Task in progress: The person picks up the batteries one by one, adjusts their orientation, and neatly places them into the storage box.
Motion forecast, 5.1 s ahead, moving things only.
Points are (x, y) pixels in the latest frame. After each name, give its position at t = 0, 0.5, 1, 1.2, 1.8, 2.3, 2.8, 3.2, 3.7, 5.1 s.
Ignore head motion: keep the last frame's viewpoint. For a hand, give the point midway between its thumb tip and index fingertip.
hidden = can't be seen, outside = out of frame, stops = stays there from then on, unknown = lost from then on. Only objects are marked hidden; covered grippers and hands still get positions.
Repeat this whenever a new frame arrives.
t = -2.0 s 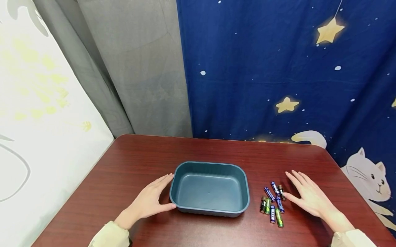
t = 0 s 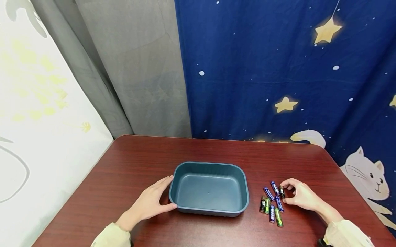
black and gold battery: (282, 193) (279, 186) (255, 174) (243, 174) (212, 177) (194, 184) (184, 187) (180, 189) stops
right hand: (279, 194) (275, 187) (251, 175) (240, 176) (209, 179) (190, 185) (180, 188) (177, 190) (176, 190) (221, 176)

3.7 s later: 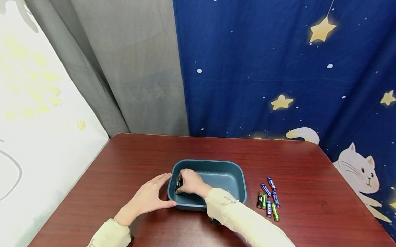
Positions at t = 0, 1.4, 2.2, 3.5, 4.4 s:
blue battery: (272, 184) (272, 184) (272, 184) (273, 184) (258, 169)
right hand: (174, 188) (219, 173) (261, 174) (269, 185) (254, 171)

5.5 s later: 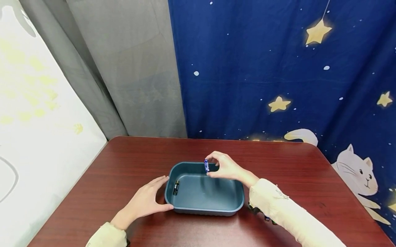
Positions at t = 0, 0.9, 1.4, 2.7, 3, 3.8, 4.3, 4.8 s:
blue battery: (207, 167) (184, 182) (182, 184) (180, 188) stops
right hand: (203, 168) (179, 185) (178, 186) (178, 186) (182, 187) (216, 182) (246, 181) (269, 196)

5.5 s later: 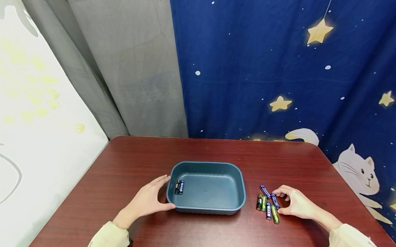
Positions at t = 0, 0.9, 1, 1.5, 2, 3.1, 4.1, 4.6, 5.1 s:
blue battery: (275, 202) (274, 196) (273, 194) (256, 180) (230, 173) (193, 179) (185, 186) stops
right hand: (271, 204) (270, 199) (269, 197) (252, 182) (226, 175) (189, 181) (181, 188) (181, 186) (192, 184)

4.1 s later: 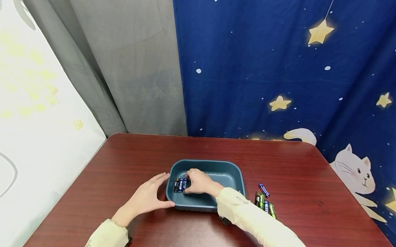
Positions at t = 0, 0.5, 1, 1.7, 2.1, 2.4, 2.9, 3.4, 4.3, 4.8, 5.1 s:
blue battery: (264, 190) (264, 190) (264, 190) (264, 190) (264, 190) (264, 190) (264, 190) (265, 190) (265, 187) (264, 181) (260, 173)
right hand: (181, 186) (181, 185) (192, 182) (221, 175) (244, 176) (259, 184) (263, 191) (261, 191) (261, 189) (260, 183) (256, 175)

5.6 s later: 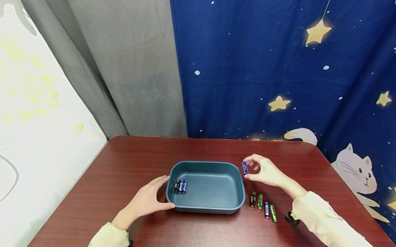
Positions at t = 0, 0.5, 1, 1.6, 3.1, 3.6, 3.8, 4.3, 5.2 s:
blue battery: (245, 168) (226, 169) (209, 174) (195, 182) (188, 187) stops
right hand: (241, 170) (222, 170) (205, 176) (190, 184) (184, 188) (183, 187) (186, 184) (204, 179) (253, 185)

